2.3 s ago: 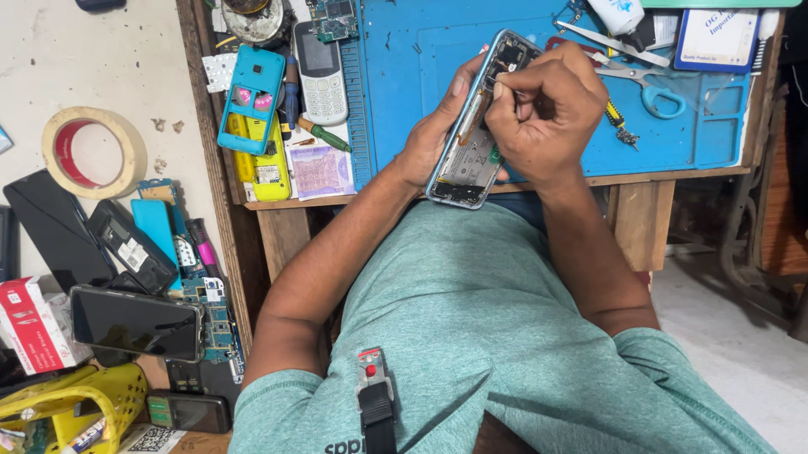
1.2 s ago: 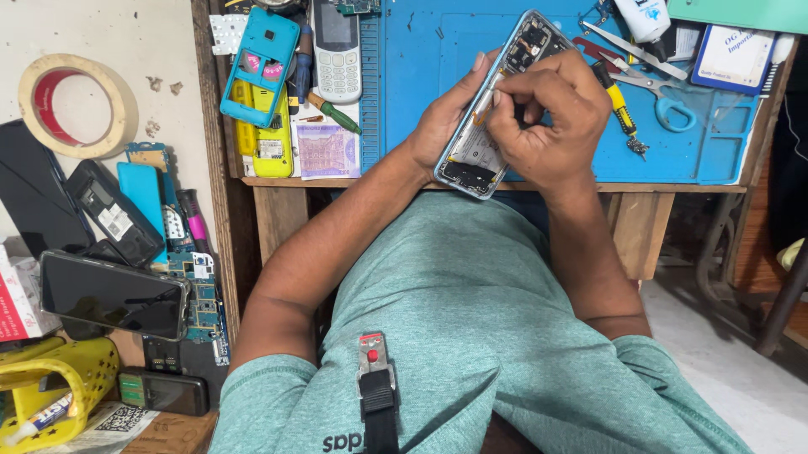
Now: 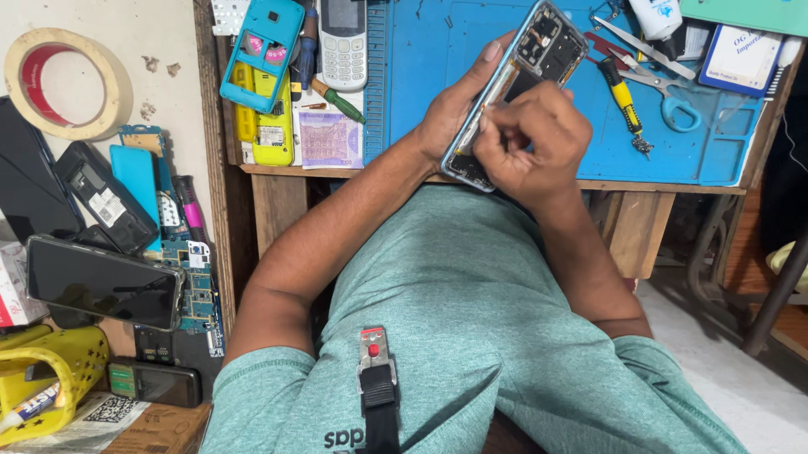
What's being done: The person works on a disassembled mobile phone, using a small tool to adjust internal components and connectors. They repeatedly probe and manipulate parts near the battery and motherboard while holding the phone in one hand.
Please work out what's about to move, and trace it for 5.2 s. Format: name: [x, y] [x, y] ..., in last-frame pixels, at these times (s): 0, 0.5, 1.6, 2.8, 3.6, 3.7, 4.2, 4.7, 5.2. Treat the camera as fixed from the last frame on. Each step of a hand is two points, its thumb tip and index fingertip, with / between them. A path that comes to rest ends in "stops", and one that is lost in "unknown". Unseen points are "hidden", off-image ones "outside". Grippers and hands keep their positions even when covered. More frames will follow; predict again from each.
opened smartphone with exposed battery: [511, 96] [512, 93] [507, 92] [502, 77] [492, 73] [496, 72] [503, 76] [503, 80] [505, 85]
small thin metal pry tool: [482, 108] [475, 129] [479, 151] [605, 90] [557, 119] [562, 122] [480, 81] [475, 80] [473, 87]
left hand: [490, 50]/[538, 30] [488, 48]/[546, 38] [478, 25]/[556, 44] [460, 20]/[547, 26] [451, 18]/[536, 19] [455, 18]/[539, 21] [467, 27]/[537, 43] [466, 29]/[523, 50] [470, 30]/[536, 35]
right hand: [481, 123]/[492, 116] [476, 132]/[485, 128] [490, 152]/[496, 147] [614, 93]/[616, 88] [564, 129]/[567, 122] [573, 127]/[574, 121] [498, 89]/[490, 78] [483, 85]/[486, 77] [475, 97]/[485, 90]

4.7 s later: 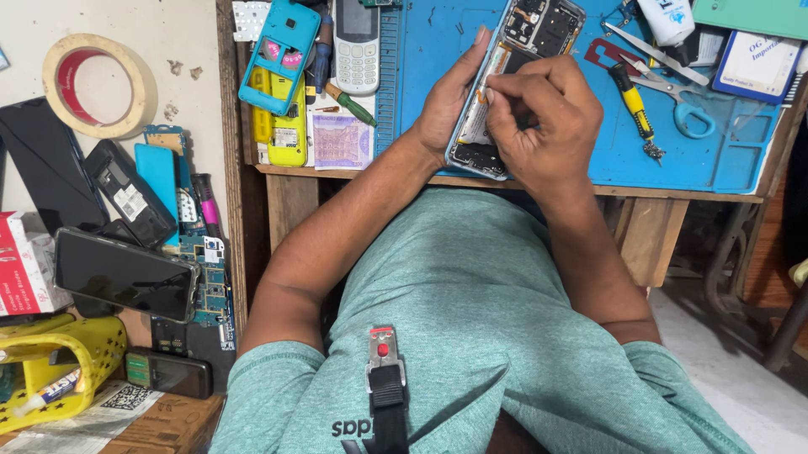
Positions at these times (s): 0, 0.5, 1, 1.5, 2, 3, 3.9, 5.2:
opened smartphone with exposed battery: [513, 86] [515, 91] [515, 89] [517, 86] [522, 90] [520, 91] [446, 63] [434, 68]
small thin metal pry tool: [485, 84] [483, 92] [473, 115] [459, 142] [482, 112] hidden [536, 121] [543, 120]
left hand: [478, 35]/[533, 56] [482, 36]/[546, 42] [480, 35]/[557, 41] [481, 32]/[555, 40] [492, 36]/[557, 56] [496, 39]/[562, 56] [402, 32]/[463, 16] [368, 25]/[455, 22]
right hand: [492, 90]/[496, 82] [484, 102]/[494, 95] [478, 120]/[482, 112] [469, 149]/[472, 140] [489, 117]/[497, 109] [471, 164]/[466, 155] [551, 128]/[544, 122] [557, 130]/[554, 123]

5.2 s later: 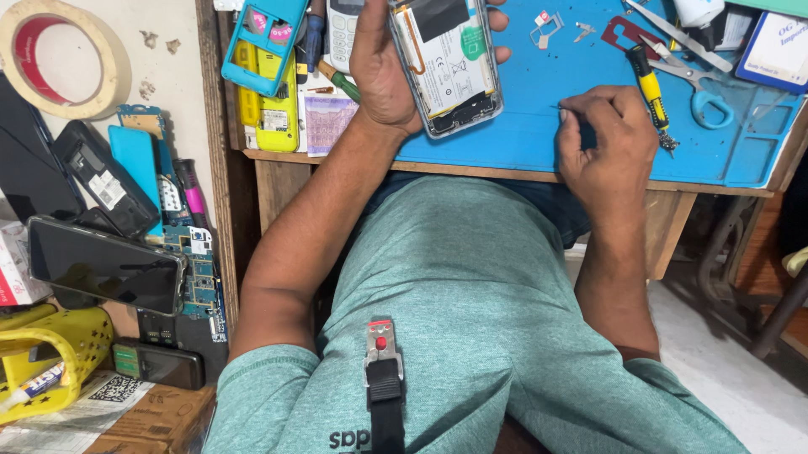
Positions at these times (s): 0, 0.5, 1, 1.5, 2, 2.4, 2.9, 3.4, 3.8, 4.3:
opened smartphone with exposed battery: [442, 48] [458, 44] [465, 50] [461, 45] [464, 44] [484, 66] [485, 66] [484, 67] [482, 69] [489, 71]
small thin metal pry tool: [555, 107] [549, 102] [505, 97] [536, 93] [548, 98] [558, 9] outside [536, 1] [535, 8] [549, 2]
left hand: outside outside [402, 0]/[496, 10] outside outside outside/[530, 5] [438, 2]/[523, 18] [436, 0]/[525, 11] outside/[521, 16] outside/[526, 15]
right hand: [571, 117]/[567, 110] [556, 109]/[560, 101] [511, 108]/[514, 96] [542, 100]/[549, 93] [553, 100]/[561, 96] [566, 20]/[573, 6] outside [546, 15]/[555, 8] [539, 23]/[548, 17] [550, 18]/[560, 11]

